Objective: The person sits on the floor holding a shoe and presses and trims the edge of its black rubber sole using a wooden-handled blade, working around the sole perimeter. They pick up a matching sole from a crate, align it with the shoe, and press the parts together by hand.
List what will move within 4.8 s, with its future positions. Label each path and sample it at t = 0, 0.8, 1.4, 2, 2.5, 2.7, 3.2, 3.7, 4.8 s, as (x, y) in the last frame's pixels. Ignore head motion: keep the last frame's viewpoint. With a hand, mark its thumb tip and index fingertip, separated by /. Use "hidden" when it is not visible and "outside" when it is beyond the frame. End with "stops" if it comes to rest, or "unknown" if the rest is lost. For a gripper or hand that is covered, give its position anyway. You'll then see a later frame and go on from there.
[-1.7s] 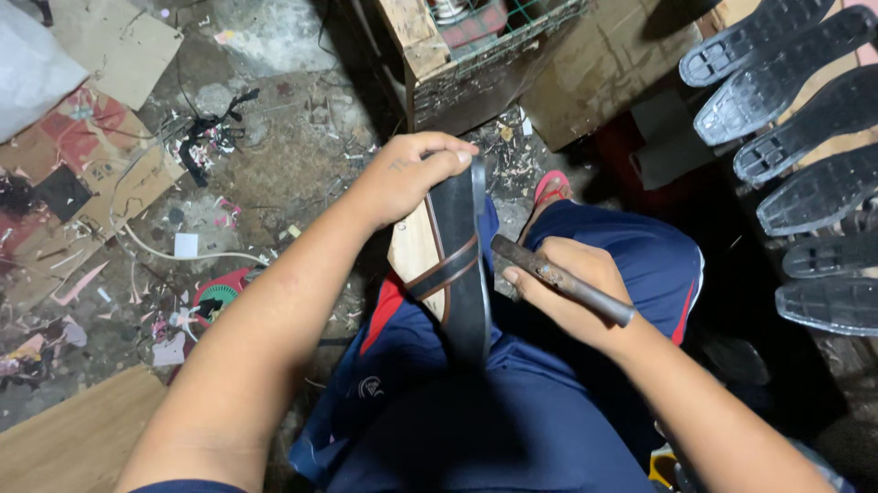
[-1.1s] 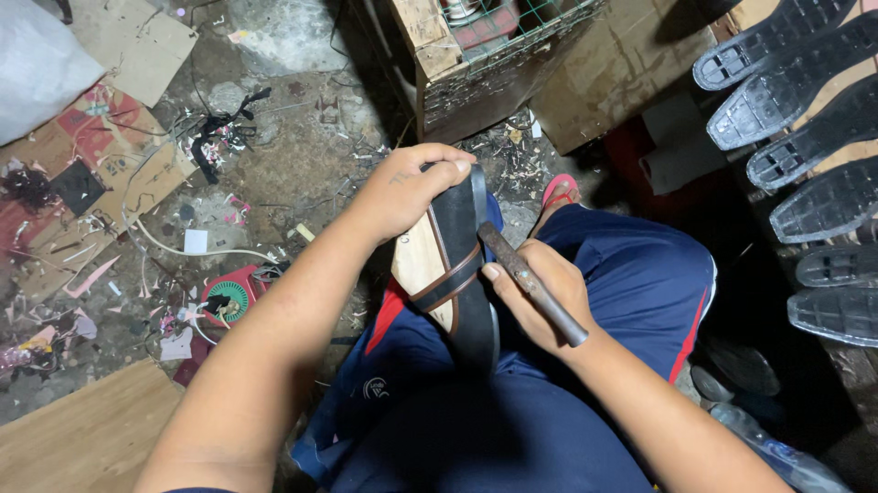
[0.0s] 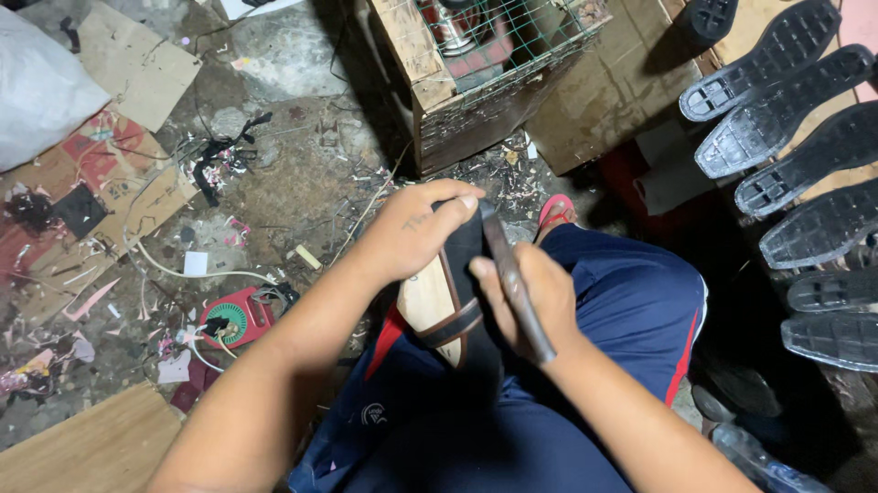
black strap shoe on wooden last with ribbed sole: (453, 299) (523, 368) (497, 358) (498, 361) (459, 326) (463, 327) (486, 353) (511, 358) (543, 354)
wooden-handled cobbler's hammer: (514, 282) (601, 311) (584, 400) (597, 341) (523, 316) (520, 304) (599, 300) (619, 387) (655, 477)
left hand: (469, 205)/(481, 198) (541, 361)/(534, 303) (513, 325)/(524, 272) (500, 334)/(513, 281) (458, 261)/(468, 233) (466, 265)/(474, 234) (510, 381)/(489, 306) (545, 423)/(533, 372) (549, 271)/(510, 252)
right hand: (476, 266)/(503, 272) (544, 308)/(549, 290) (540, 368)/(566, 377) (550, 343)/(568, 318) (485, 308)/(498, 292) (487, 288)/(502, 270) (556, 292)/(557, 283) (560, 391)/(566, 369) (612, 442)/(641, 455)

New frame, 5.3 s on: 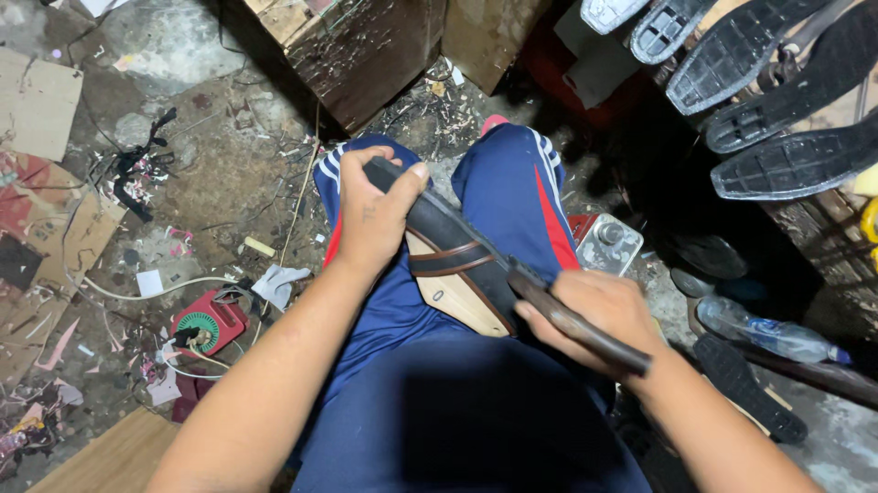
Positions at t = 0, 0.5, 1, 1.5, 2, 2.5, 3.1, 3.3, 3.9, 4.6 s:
black strap shoe on wooden last with ribbed sole: (450, 253) (445, 251) (421, 230) (410, 233) (346, 248) (342, 237) (344, 245) (347, 238) (336, 221) (353, 269)
wooden-handled cobbler's hammer: (576, 322) (576, 252) (528, 232) (536, 245) (464, 287) (445, 240) (484, 254) (458, 201) (448, 246) (452, 316)
left hand: (425, 148)/(386, 133) (408, 149)/(378, 135) (400, 153)/(373, 132) (381, 108)/(344, 97) (328, 123)/(300, 115) (324, 124)/(295, 110) (294, 100)/(313, 119) (303, 93)/(323, 116) (283, 94)/(328, 128) (320, 144)/(360, 177)
right hand: (522, 312)/(559, 312) (529, 270)/(541, 274) (485, 264)/(522, 265) (481, 255)/(506, 267) (415, 292)/(454, 290) (398, 246)/(429, 257) (429, 249)/(454, 248) (460, 224)/(448, 179) (416, 253)/(420, 243) (402, 287)/(425, 289)

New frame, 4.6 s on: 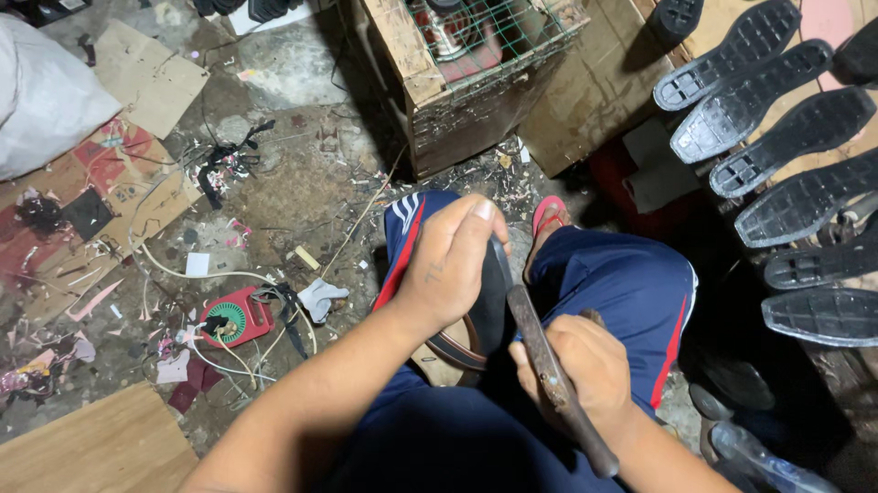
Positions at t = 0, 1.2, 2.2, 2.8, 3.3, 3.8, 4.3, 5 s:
black strap shoe on wooden last with ribbed sole: (477, 312) (528, 343) (482, 313) (498, 295) (531, 341) (548, 306) (528, 283) (489, 262)
wooden-handled cobbler's hammer: (557, 378) (602, 331) (576, 384) (656, 332) (658, 417) (631, 299) (620, 299) (605, 297)
left hand: (485, 202)/(502, 236) (539, 263)/(545, 271) (506, 231)/(509, 239) (530, 272)/(526, 264) (546, 279)/(545, 297) (544, 239)/(550, 253) (508, 213)/(523, 231) (541, 291)/(501, 214)
right hand: (511, 339)/(538, 347) (550, 306)/(559, 306) (522, 348)/(548, 353) (600, 341)/(618, 313) (562, 387)/(594, 383) (567, 305)/(591, 281) (561, 298)/(578, 275) (570, 291)/(571, 279)

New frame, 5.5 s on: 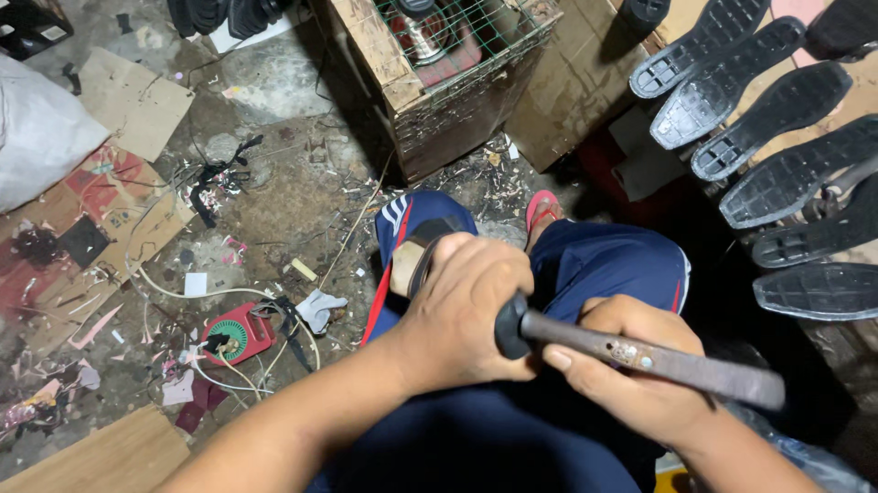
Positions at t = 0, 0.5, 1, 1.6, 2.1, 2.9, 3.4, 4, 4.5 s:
black strap shoe on wooden last with ribbed sole: (460, 281) (525, 281) (522, 283) (510, 269) (511, 278) (525, 248) (524, 252) (523, 257) (527, 250)
wooden-handled cobbler's hammer: (645, 360) (649, 341) (685, 310) (629, 274) (576, 242) (804, 372) (848, 471) (690, 298) (624, 297)
left hand: (542, 351)/(524, 280) (505, 327)/(526, 241) (518, 330)/(530, 261) (510, 318)/(519, 260) (508, 325)/(516, 262) (517, 243)/(539, 201) (511, 283)/(525, 212) (504, 293)/(511, 238) (505, 283)/(514, 230)
right hand: (556, 355)/(584, 350) (603, 338)/(636, 323) (629, 331)/(645, 327) (575, 301)/(595, 297) (521, 275)/(542, 265) (671, 372)/(679, 344) (852, 472)/(823, 446) (664, 340)/(653, 341) (598, 340)/(597, 346)

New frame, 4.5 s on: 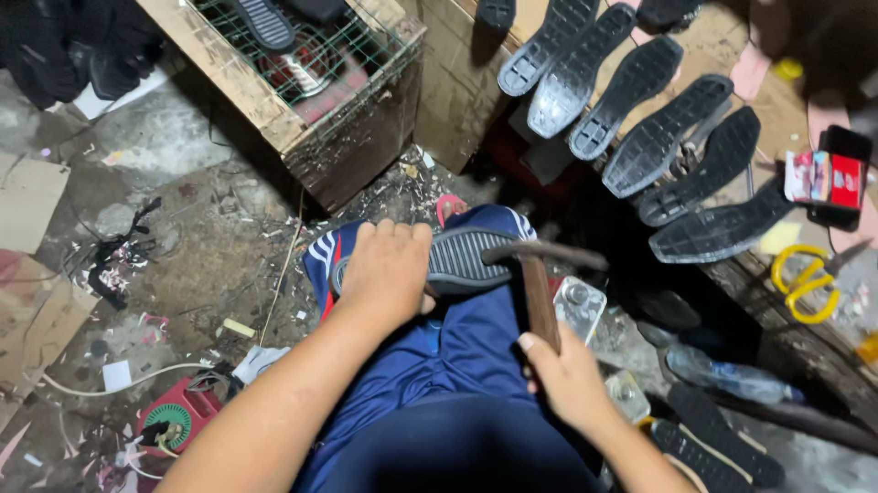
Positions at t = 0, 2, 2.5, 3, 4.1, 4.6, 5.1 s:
wooden-handled cobbler's hammer: (540, 285) hidden hidden hidden (721, 159) stops
black strap shoe on last with pink underside: (318, 8) (318, 8) (318, 8) (318, 8) (318, 8) outside (176, 9)
black strap shoe on wooden last: hidden hidden hidden outside (437, 205) (422, 171) outside
left hand: (424, 300)/(418, 246) (353, 168)/(332, 146) (361, 159)/(338, 142) (353, 170)/(334, 158) (394, 166)/(420, 64) outside outside

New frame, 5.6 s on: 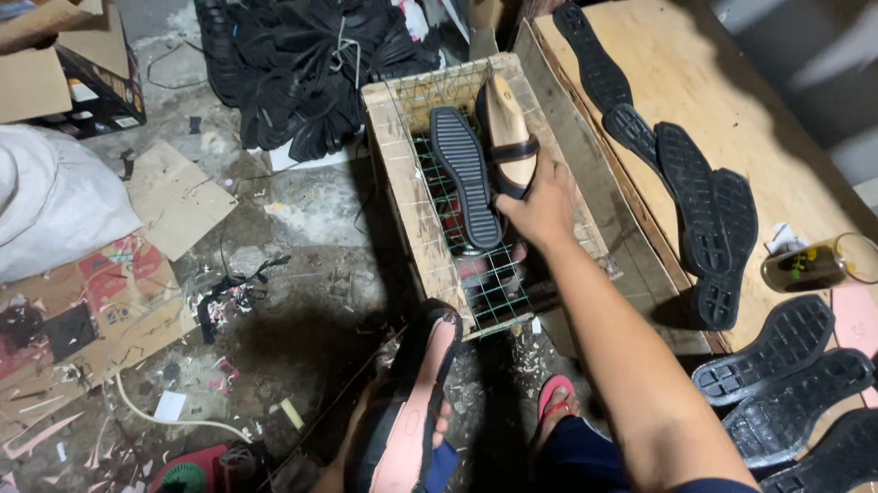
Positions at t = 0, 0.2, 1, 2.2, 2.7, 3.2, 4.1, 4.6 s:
black strap shoe on last with pink underside: (409, 404) (417, 404) (461, 437) (492, 440) (438, 437) (450, 387) (432, 405) (450, 454)
black strap shoe on wooden last: (508, 140) (508, 148) (515, 159) stops
black rubber sole: (593, 58) (593, 58) (593, 58) (593, 58) (593, 58) (593, 58) (699, 320) (737, 492)
left hand: (423, 375)/(427, 406) (407, 378)/(439, 383) (470, 426)/(537, 444) (516, 452)/(583, 453) (434, 412)/(506, 427) (423, 361)/(483, 371) (407, 371)/(470, 398) (442, 446)/(508, 452)
right hand: (482, 190)/(533, 118) (487, 195)/(540, 128) outside outside (645, 462)/(638, 446) (608, 116)/(641, 87) outside outside

